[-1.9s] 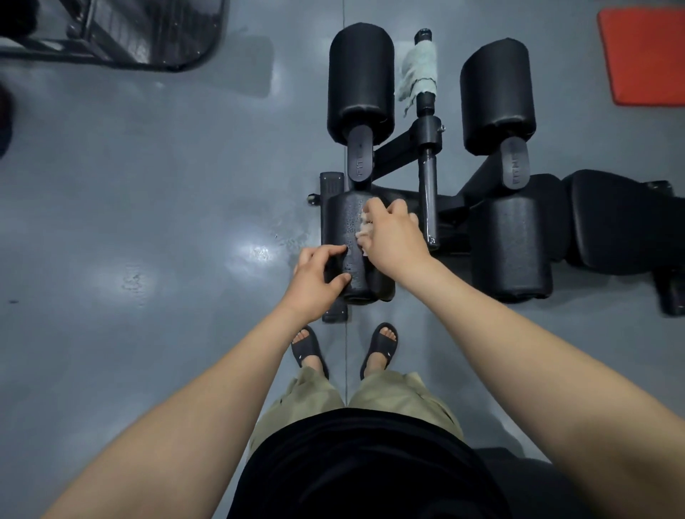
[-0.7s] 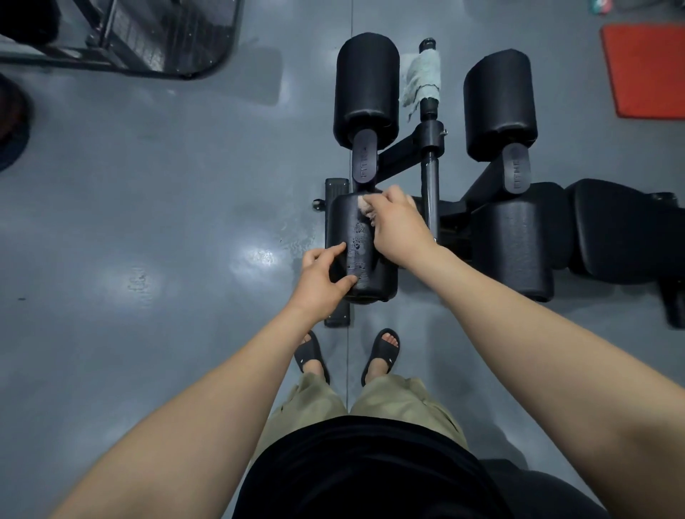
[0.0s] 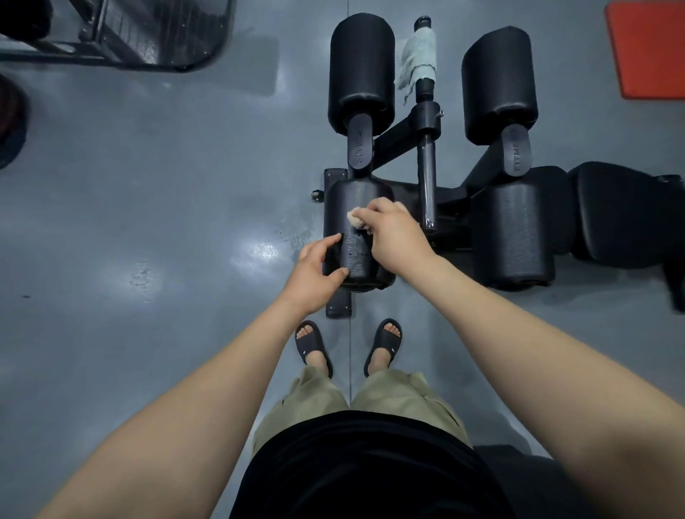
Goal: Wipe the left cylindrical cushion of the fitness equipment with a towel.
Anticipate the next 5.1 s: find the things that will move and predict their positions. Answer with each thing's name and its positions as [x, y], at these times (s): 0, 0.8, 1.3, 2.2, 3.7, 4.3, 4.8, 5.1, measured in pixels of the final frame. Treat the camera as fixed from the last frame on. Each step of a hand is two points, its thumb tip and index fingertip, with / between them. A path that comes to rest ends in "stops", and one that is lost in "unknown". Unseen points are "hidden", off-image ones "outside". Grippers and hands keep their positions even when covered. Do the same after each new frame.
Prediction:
small beige towel: [355, 218] [362, 278] [375, 254] [350, 189] [353, 223] [364, 267] [345, 234] [344, 249]
left hand: [344, 269]/[337, 235] [335, 267]/[340, 237] [336, 267]/[340, 237] [334, 263]/[334, 240] [338, 269]/[331, 240] [341, 269]/[343, 240] [328, 237]/[341, 228] [321, 258]/[333, 256]
right hand: [380, 232]/[355, 212] [394, 292]/[364, 274] [397, 268]/[380, 249] [380, 200]/[356, 189] [372, 238]/[356, 224] [383, 280]/[366, 262] [365, 242]/[349, 227] [368, 258]/[350, 248]

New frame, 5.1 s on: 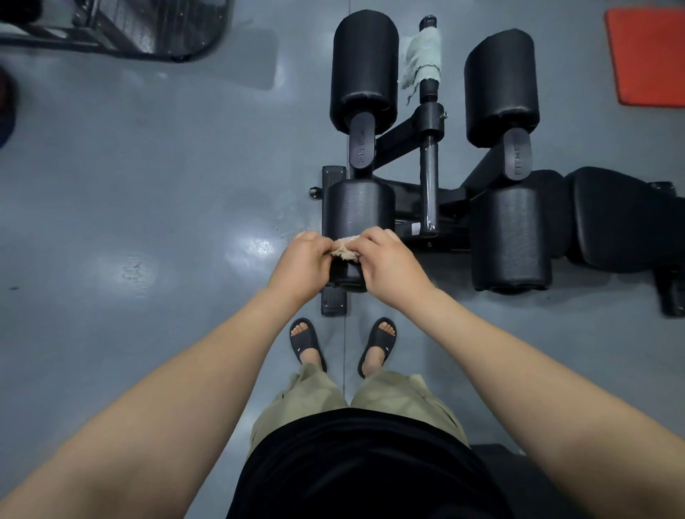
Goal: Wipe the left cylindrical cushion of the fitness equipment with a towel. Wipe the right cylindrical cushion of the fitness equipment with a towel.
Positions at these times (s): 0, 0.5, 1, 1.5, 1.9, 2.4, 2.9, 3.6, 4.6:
small beige towel: [345, 249] [349, 286] [333, 251] [343, 281] [344, 255] [342, 281] [434, 248] [599, 228] [537, 190]
left hand: [321, 257]/[333, 255] [328, 290]/[341, 285] [314, 257]/[323, 254] [319, 285]/[329, 284] [319, 252]/[324, 253] [319, 282]/[325, 284] [422, 252]/[408, 249] [579, 215]/[586, 223] [532, 279]/[514, 251]
right hand: [368, 259]/[351, 248] [371, 293]/[355, 283] [353, 256]/[336, 247] [368, 293]/[351, 283] [362, 257]/[348, 245] [366, 293]/[347, 282] [450, 253]/[449, 239] [592, 236]/[593, 219] [552, 197]/[539, 197]

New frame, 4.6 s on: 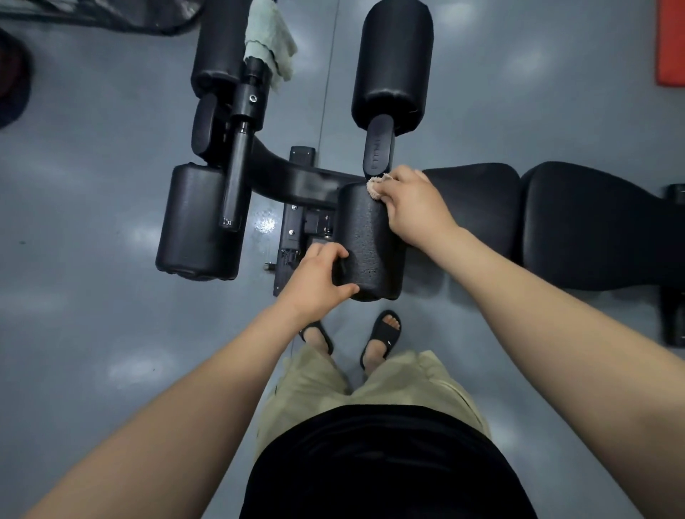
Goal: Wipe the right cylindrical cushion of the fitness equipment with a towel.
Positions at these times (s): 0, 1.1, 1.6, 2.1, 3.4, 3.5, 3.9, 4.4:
small beige towel: [376, 187] [367, 287] [378, 196] [368, 226] [378, 181] [371, 185] [369, 264] [374, 230]
right hand: [389, 197]/[383, 195] [379, 298]/[367, 290] [392, 203]/[383, 198] [384, 238]/[373, 231] [396, 192]/[383, 183] [389, 197]/[373, 190] [389, 269]/[372, 263] [390, 242]/[376, 233]

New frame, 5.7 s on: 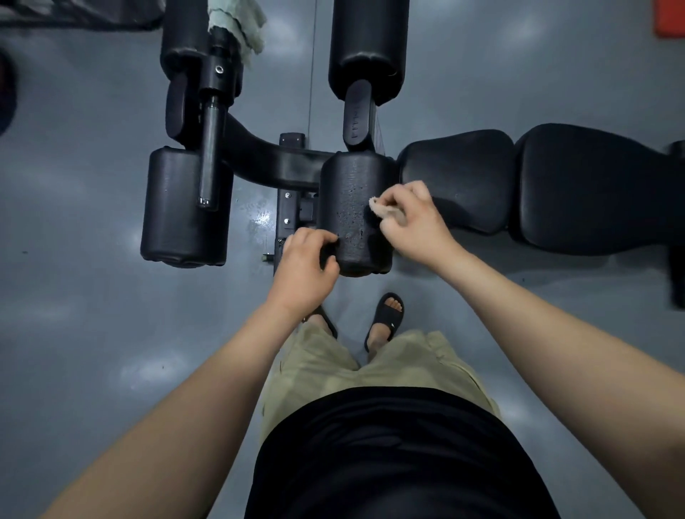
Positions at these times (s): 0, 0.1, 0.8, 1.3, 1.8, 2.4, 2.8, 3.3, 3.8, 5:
small beige towel: [383, 210] [381, 198] [374, 163] [357, 188] [356, 251] [357, 225] [372, 184] [352, 152] [349, 201] [365, 180]
left hand: [330, 260]/[333, 241] [329, 261]/[332, 243] [344, 265]/[338, 242] [346, 268]/[338, 242] [345, 268]/[338, 242] [341, 266]/[334, 240] [341, 265]/[334, 240] stops
right hand: [382, 215]/[381, 211] [380, 184]/[380, 184] [381, 168]/[380, 144] [374, 193]/[365, 184] [374, 258]/[361, 246] [372, 227]/[368, 213] [381, 164]/[380, 156] [363, 156]/[354, 141] [367, 214]/[352, 199] [380, 192]/[364, 178]

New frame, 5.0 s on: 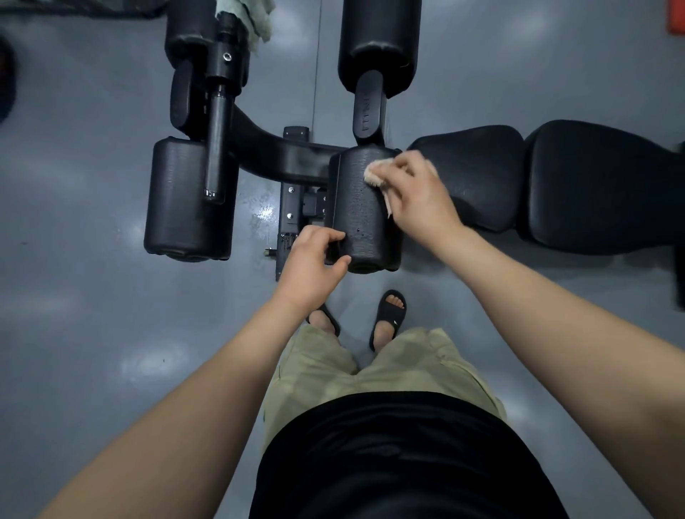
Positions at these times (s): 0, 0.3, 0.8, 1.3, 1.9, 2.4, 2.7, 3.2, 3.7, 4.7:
small beige towel: [376, 174] [367, 149] [366, 238] [372, 193] [379, 248] [372, 230] [366, 229] [369, 145] [364, 195] [392, 244]
right hand: [391, 188]/[375, 173] [386, 159]/[368, 147] [388, 249]/[366, 234] [387, 207]/[373, 191] [392, 259]/[376, 243] [379, 250]/[371, 230] [380, 242]/[366, 230] [380, 149]/[370, 140] [377, 204]/[365, 195] [402, 234]/[390, 240]

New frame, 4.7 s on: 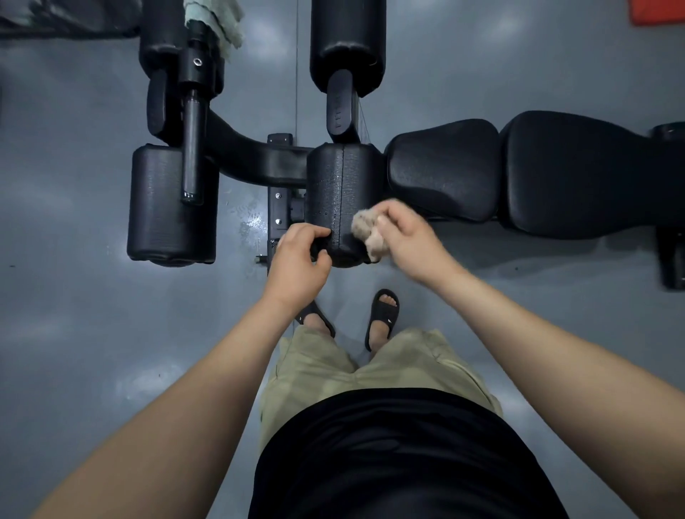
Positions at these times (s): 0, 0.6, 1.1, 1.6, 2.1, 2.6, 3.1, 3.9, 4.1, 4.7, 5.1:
small beige towel: [368, 231] [366, 193] [337, 139] [338, 183] [339, 230] [351, 275] [363, 182] [346, 137] [337, 138] [338, 184] [341, 224]
right hand: [377, 222]/[366, 228] [364, 204]/[367, 183] [355, 143]/[338, 129] [362, 190]/[337, 179] [365, 240]/[340, 225] [378, 283]/[351, 274] [375, 165]/[362, 164] [363, 143]/[348, 132] [358, 145]/[342, 131] [359, 186]/[340, 184] [371, 227]/[342, 225]

